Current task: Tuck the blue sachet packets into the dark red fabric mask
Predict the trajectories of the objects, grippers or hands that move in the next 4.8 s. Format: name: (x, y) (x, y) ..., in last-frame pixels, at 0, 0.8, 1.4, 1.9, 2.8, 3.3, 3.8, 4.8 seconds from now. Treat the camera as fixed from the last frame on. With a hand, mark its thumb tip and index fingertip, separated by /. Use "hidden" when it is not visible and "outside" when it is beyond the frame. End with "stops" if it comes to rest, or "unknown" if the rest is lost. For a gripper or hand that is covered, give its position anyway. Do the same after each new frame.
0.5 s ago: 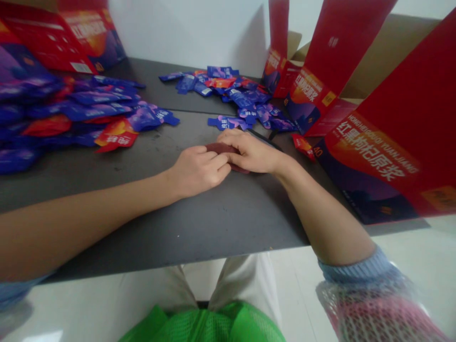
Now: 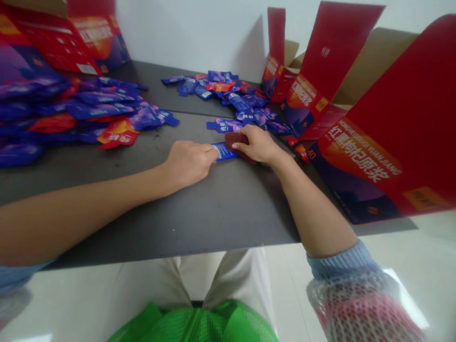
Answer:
dark red fabric eye mask: (239, 143) (223, 141) (238, 139) (239, 141) (240, 145) (246, 139) (241, 143) (228, 156)
blue sachet packet: (223, 152) (214, 157) (220, 147) (220, 156) (219, 149) (218, 144) hidden hidden
left hand: (210, 157)/(210, 162) (211, 156)/(209, 154) (210, 156)/(209, 159) (214, 157)/(210, 156) (211, 154)/(207, 153) (217, 156)/(214, 159) (217, 157)/(217, 161) (221, 160)/(215, 163)
right hand: (233, 145)/(236, 140) (210, 143)/(210, 137) (232, 133)/(233, 131) unknown

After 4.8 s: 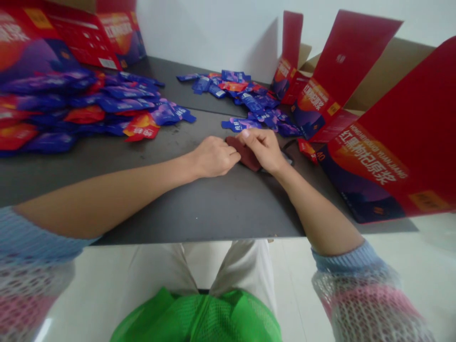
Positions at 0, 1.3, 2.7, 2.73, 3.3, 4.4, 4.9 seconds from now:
dark red fabric eye mask: (246, 154) (242, 154) (244, 152) (244, 152) (253, 146) (258, 154) (272, 128)
blue sachet packet: hidden hidden hidden hidden (238, 146) (238, 144) (220, 126)
left hand: (237, 157)/(230, 160) (233, 154)/(229, 158) (240, 156)/(234, 160) (239, 155)/(234, 160) (231, 153)/(229, 157) (236, 147)/(227, 146) (205, 125)/(202, 130)
right hand: (248, 126)/(245, 145) (238, 141)/(230, 136) (232, 139)/(232, 134) (232, 139)/(233, 134) (252, 134)/(251, 129) (253, 145)/(247, 140) (275, 115)/(272, 106)

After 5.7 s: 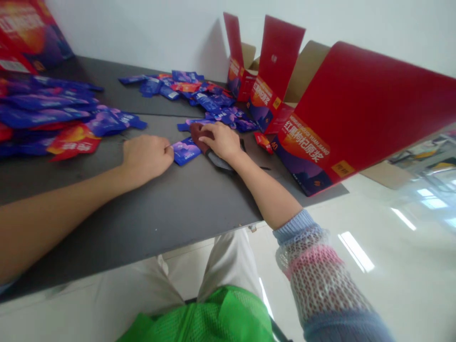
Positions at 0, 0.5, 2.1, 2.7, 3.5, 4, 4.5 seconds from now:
dark red fabric eye mask: (206, 145) (192, 153) (214, 148) (211, 150) (202, 133) (207, 137) (201, 148)
blue sachet packet: (185, 151) (174, 157) hidden hidden hidden hidden hidden
blue sachet packet: (196, 123) (196, 123) (196, 123) (199, 124) (163, 153) (153, 173) (174, 169)
right hand: (199, 141)/(199, 134) (183, 150)/(180, 142) (205, 140)/(205, 134) (203, 143)/(202, 135) (203, 120)/(205, 113) (201, 127)/(200, 120) (191, 139)/(189, 131)

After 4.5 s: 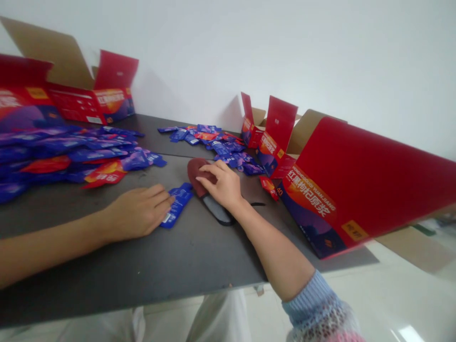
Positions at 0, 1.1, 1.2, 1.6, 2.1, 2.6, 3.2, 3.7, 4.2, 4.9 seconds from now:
dark red fabric eye mask: (207, 185) (198, 197) (206, 193) (219, 182) (200, 193) (218, 184) (202, 196) (207, 197) (216, 188) (203, 197)
blue sachet packet: (177, 203) (181, 209) (183, 207) (191, 200) (187, 200) (188, 192) (184, 196) (181, 200) (185, 196) (177, 201)
left hand: (165, 208)/(174, 204) (184, 239)/(191, 233) (185, 237)/(188, 236) (195, 225)/(186, 232) (201, 214)/(194, 220) (204, 212)/(195, 220) (200, 213)/(194, 217) (201, 213)/(194, 219) stops
right hand: (198, 177)/(199, 170) (183, 198)/(186, 184) (192, 191)/(195, 179) (211, 178)/(213, 173) (190, 194)/(191, 187) (208, 181)/(211, 175) (191, 196)/(189, 196) (195, 196)/(192, 192) (203, 184)/(204, 177) (188, 192)/(187, 187)

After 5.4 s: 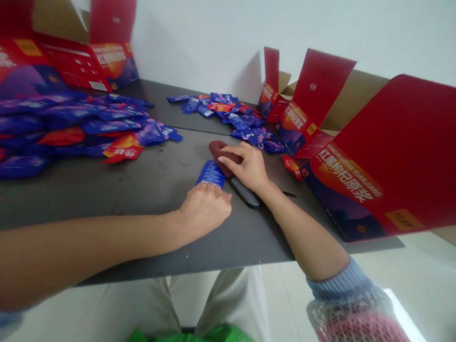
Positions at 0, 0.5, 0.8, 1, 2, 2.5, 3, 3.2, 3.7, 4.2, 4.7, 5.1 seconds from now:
dark red fabric eye mask: (231, 166) (217, 176) (223, 174) (233, 167) (220, 172) (251, 156) (216, 177) (217, 173) (232, 152) (221, 170) (235, 149) (218, 171)
blue sachet packet: (212, 175) (208, 177) (207, 179) (212, 174) (202, 181) (214, 173) (214, 171) (214, 171) (213, 169) (210, 175) (217, 167) (209, 173)
right hand: (220, 158)/(220, 151) (205, 176)/(199, 169) (211, 170)/(207, 159) (222, 161)/(222, 151) (208, 181)/(203, 161) (244, 152)/(245, 139) (211, 183)/(199, 176) (212, 183)/(205, 170) (230, 147)/(229, 139) (220, 166)/(212, 158) (233, 145)/(232, 138) (217, 169)/(209, 160)

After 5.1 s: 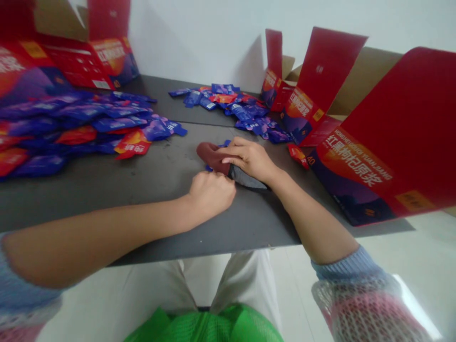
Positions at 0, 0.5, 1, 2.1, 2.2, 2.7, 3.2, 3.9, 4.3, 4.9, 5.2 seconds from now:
dark red fabric eye mask: (224, 162) (235, 149) (243, 145) (240, 150) (237, 147) (218, 161) (247, 144) (228, 156) (244, 145) (220, 161) (231, 151)
blue sachet packet: (215, 165) (220, 162) (222, 159) (221, 160) (221, 161) (222, 160) (224, 158) (219, 165) (223, 158) (223, 161) (223, 162)
right hand: (223, 161)/(214, 152) (232, 147)/(231, 139) (240, 139)/(240, 132) (241, 146)/(236, 139) (239, 142)/(233, 133) (220, 163)/(211, 151) (251, 141)/(243, 134) (226, 154)/(215, 153) (243, 142)/(237, 140) (216, 165)/(209, 164) (230, 148)/(221, 144)

